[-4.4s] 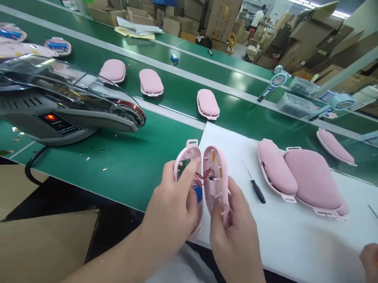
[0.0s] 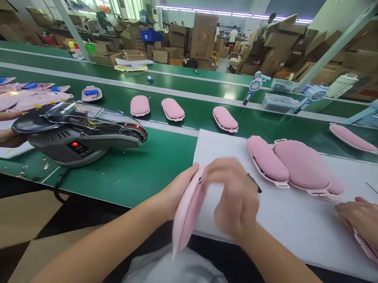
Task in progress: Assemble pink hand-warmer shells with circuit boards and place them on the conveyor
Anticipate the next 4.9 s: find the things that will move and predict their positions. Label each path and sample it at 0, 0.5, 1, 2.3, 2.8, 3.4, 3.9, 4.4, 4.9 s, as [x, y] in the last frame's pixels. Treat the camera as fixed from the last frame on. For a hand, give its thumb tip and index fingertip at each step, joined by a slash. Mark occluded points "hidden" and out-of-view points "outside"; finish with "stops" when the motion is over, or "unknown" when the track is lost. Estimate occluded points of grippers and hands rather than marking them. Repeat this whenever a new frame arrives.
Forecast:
pink hand-warmer shell: [189, 211] [195, 204] [192, 188] [215, 180] [214, 179] [213, 174] [212, 173] [212, 170] [211, 169]
right hand: [214, 179]/[196, 187] [148, 242]/[158, 241] [208, 185]/[208, 175] [227, 183]/[220, 177] [222, 185]/[222, 172] [222, 177]/[216, 171] [225, 177]/[220, 169] [221, 175]/[217, 168] [223, 173]/[215, 167]

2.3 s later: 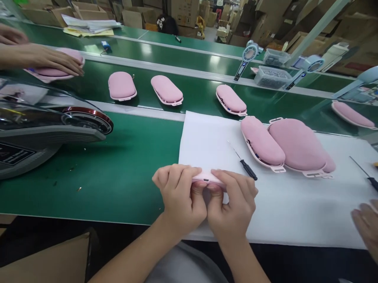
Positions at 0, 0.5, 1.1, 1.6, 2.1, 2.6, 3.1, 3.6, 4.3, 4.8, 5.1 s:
pink hand-warmer shell: [206, 178] [205, 178] [203, 172] [202, 171] [201, 166] [200, 164] [202, 166] [199, 147] [197, 151] stops
left hand: [195, 178]/[202, 174] [192, 185]/[194, 170] [192, 175]/[197, 167] [188, 173]/[194, 171] [191, 171]/[195, 164] [194, 165]/[197, 163] [193, 163]/[199, 165] [185, 150]/[185, 136] [188, 154]/[195, 147] [187, 153]/[192, 143] [183, 151]/[191, 148]
right hand: [222, 181]/[212, 175] [215, 184]/[215, 169] [215, 174]/[207, 167] [219, 173]/[211, 165] [214, 171]/[208, 163] [216, 169]/[206, 161] [216, 172]/[206, 162] [215, 152]/[207, 143] [206, 155]/[203, 147] [208, 154]/[205, 143] [211, 152]/[204, 147]

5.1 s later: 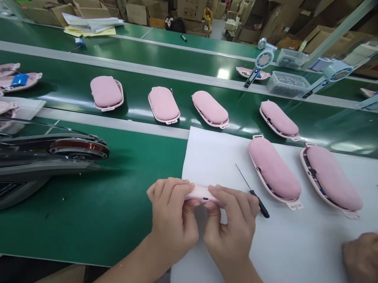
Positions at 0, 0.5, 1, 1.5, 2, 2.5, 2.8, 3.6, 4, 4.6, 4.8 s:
pink hand-warmer shell: [202, 195] [205, 196] [200, 258] [186, 245] outside outside outside [127, 203] [129, 192] [129, 202] [129, 202]
pink hand-warmer shell: [164, 105] [164, 105] [164, 105] [164, 105] [164, 105] [164, 105] [164, 105] [164, 105] [164, 105] [203, 122] [194, 253]
left hand: [187, 195]/[197, 193] [195, 201]/[199, 189] outside/[206, 230] [197, 256]/[172, 170] outside/[171, 191] outside/[167, 209] outside/[167, 204] [139, 191]/[129, 168] [153, 205]/[157, 187] unknown
right hand: [219, 199]/[211, 192] [217, 203]/[213, 187] [212, 244]/[200, 250] [206, 255]/[194, 226] outside outside outside [221, 231]/[211, 217] [224, 182]/[215, 178] [184, 139]/[202, 111] outside/[197, 189]

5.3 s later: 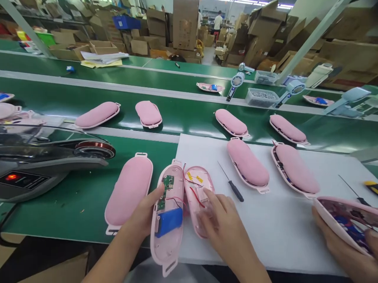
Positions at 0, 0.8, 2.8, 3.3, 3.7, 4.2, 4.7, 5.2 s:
pink hand-warmer shell: [180, 211] [184, 206] [181, 209] [185, 209] [185, 210] [185, 215] stops
left hand: [168, 185]/[181, 193] [176, 188]/[189, 185] [167, 183]/[195, 177] [175, 190]/[193, 173] [174, 189]/[190, 168] [182, 199]/[195, 170] unknown
right hand: [205, 212]/[201, 194] [195, 182]/[195, 187] [188, 191]/[187, 199] [188, 191]/[189, 207] [190, 190]/[184, 196] [191, 197]/[189, 208] [198, 192]/[193, 197] [198, 187]/[195, 193]

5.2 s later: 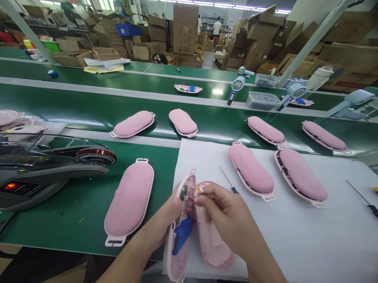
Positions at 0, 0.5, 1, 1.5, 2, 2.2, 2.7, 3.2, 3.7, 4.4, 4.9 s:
pink hand-warmer shell: [190, 226] [191, 225] [191, 223] [200, 220] [197, 218] [196, 217] [196, 217] stops
black-handled screwdriver: [232, 188] [232, 188] [232, 188] [244, 195] [224, 220] [227, 226] [221, 219] [218, 221] [205, 224] [190, 223] [179, 224]
left hand: [181, 196]/[194, 177] [181, 199]/[195, 177] [185, 200]/[202, 184] [185, 183]/[192, 181] [182, 182]/[191, 183] [181, 181]/[191, 182] [181, 181]/[192, 182] [181, 180]/[194, 182] [183, 181]/[193, 182] [184, 181]/[191, 185] [181, 180]/[189, 192]
right hand: [201, 196]/[198, 202] [198, 207]/[200, 217] [201, 198]/[203, 213] [242, 205]/[246, 206] [221, 226]/[229, 225] [222, 231]/[232, 229] [218, 222]/[227, 227] [210, 219]/[219, 229] [199, 218]/[205, 239] [184, 226]/[179, 244] [178, 222]/[173, 220]

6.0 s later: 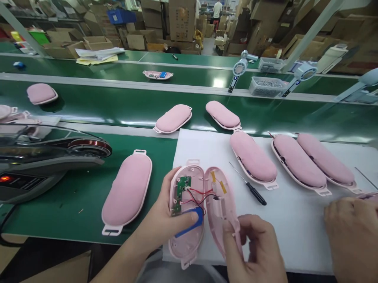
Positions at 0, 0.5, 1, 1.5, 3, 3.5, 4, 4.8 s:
pink hand-warmer shell: [200, 212] [195, 210] [195, 213] [190, 212] [215, 233] [216, 209] [185, 270] [177, 244]
left hand: [201, 210]/[183, 169] [188, 196]/[179, 169] [179, 193]/[175, 168] [180, 193]/[189, 190] [213, 256]/[196, 189] unknown
right hand: [224, 222]/[231, 225] [219, 218]/[220, 202] [219, 228]/[220, 206] [210, 226]/[215, 204] unknown

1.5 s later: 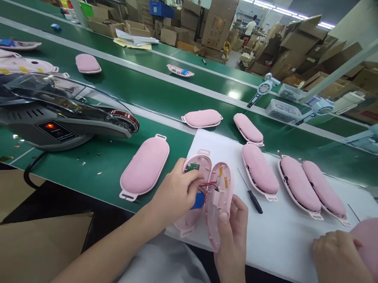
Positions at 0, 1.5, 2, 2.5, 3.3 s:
pink hand-warmer shell: [204, 195] [231, 212] [222, 201] [211, 226] [199, 211]
left hand: [197, 178]/[205, 178] [227, 227]/[217, 175] unknown

